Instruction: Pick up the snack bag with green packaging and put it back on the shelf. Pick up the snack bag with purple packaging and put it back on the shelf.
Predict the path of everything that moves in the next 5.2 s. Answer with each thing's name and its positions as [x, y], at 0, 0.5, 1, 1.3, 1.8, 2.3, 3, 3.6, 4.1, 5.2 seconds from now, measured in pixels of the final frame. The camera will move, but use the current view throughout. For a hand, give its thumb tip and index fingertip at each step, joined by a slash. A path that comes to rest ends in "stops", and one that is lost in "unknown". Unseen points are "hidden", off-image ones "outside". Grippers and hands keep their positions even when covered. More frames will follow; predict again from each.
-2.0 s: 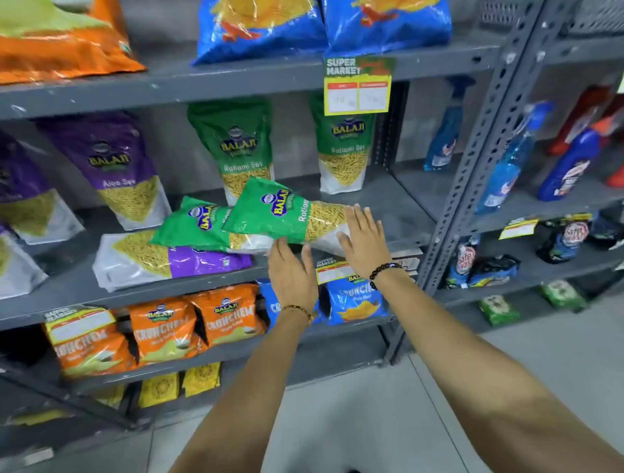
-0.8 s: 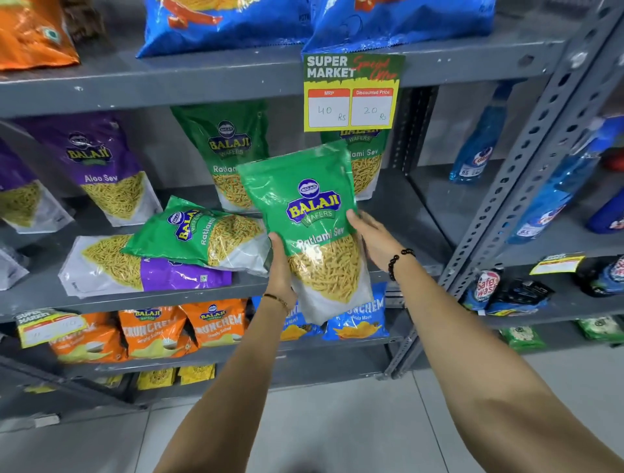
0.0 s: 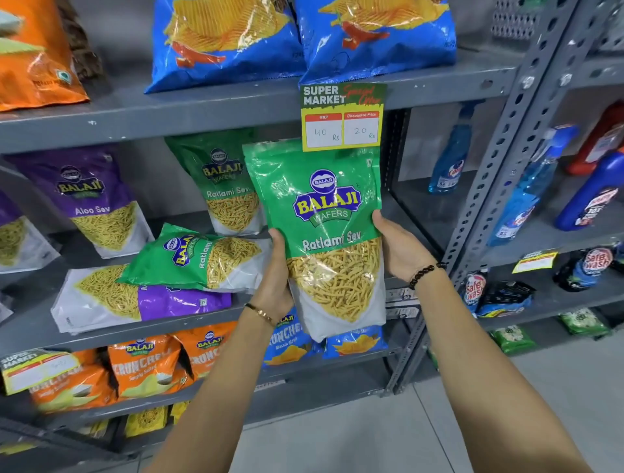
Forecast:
green Balaji Ratlami Sev bag: [328, 237] [362, 207] [364, 203] [373, 207] stops
green Balaji Ratlami Sev bag: [200, 261] [200, 261] [200, 261] [200, 261] [204, 262] [207, 261] [205, 250] [200, 240] [249, 222] [242, 216]
left hand: [277, 227]/[308, 228] [326, 199]/[343, 201] [332, 204]/[340, 204] [311, 235]/[308, 240] [229, 269]/[250, 280] [198, 269]/[221, 281] [171, 267]/[190, 270] [147, 258]/[170, 248] [209, 239]/[221, 236] [113, 256]/[113, 266]
right hand: [371, 213]/[350, 217] [393, 195]/[384, 188] [393, 188]/[389, 181] [394, 219]/[390, 220] [284, 242]/[291, 243] [240, 234]/[252, 245] [243, 251]/[243, 261] [243, 273]/[237, 258] [282, 242]/[273, 238] [188, 301]/[175, 303]

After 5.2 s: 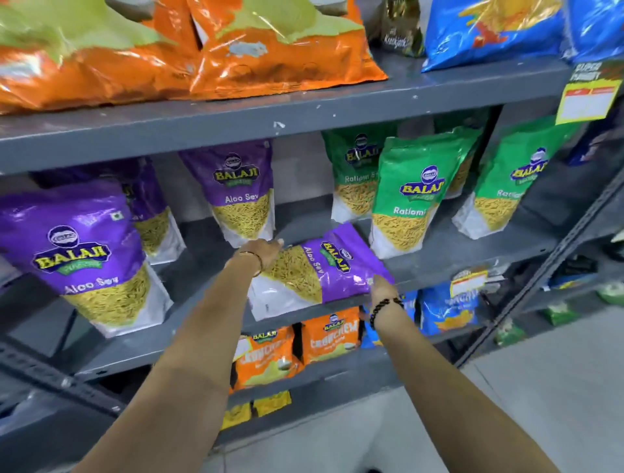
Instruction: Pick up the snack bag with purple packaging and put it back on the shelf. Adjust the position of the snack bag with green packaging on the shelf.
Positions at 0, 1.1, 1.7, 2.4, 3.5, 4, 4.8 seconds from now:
purple Balaji Aloo Sev bag: [317, 271] [294, 258] [257, 229] [252, 236] stops
left hand: [279, 240]/[265, 252] [244, 297]/[228, 313] [221, 262]/[221, 270] [255, 295]/[236, 287] [250, 292]/[229, 279] [177, 313]/[115, 331] [169, 310]/[106, 330]
right hand: [374, 277]/[361, 279] [344, 257]/[324, 247] [286, 229]/[289, 224] [272, 292]/[286, 269] [267, 290]/[281, 270] stops

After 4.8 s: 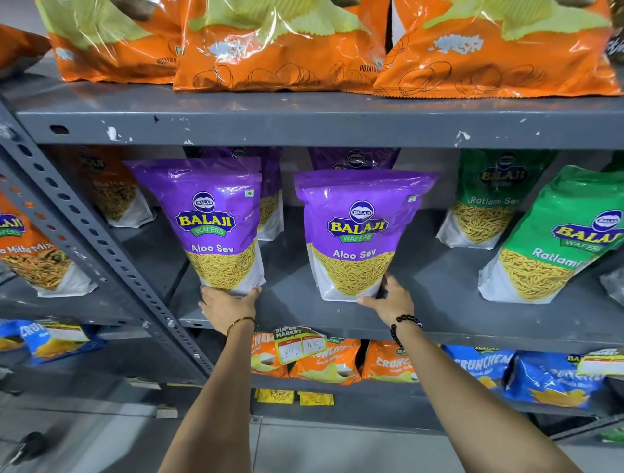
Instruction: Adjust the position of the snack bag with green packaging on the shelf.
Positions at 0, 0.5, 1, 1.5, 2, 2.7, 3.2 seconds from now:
green Balaji Ratlami Sev bag: [564, 240] [564, 240] [564, 240] [564, 240] [554, 241] [529, 243] [529, 241]
left hand: [261, 287]/[209, 288] [259, 289]/[204, 289] [260, 299]/[200, 298] [425, 325]/[401, 301] [526, 300]/[485, 271] [495, 299]/[471, 284] [495, 301]/[468, 285]
right hand: [354, 295]/[375, 278] [349, 293]/[374, 279] [355, 309]/[383, 277] [506, 324]/[530, 313] [541, 302]/[552, 268] [524, 301]/[528, 288] [530, 302]/[530, 283]

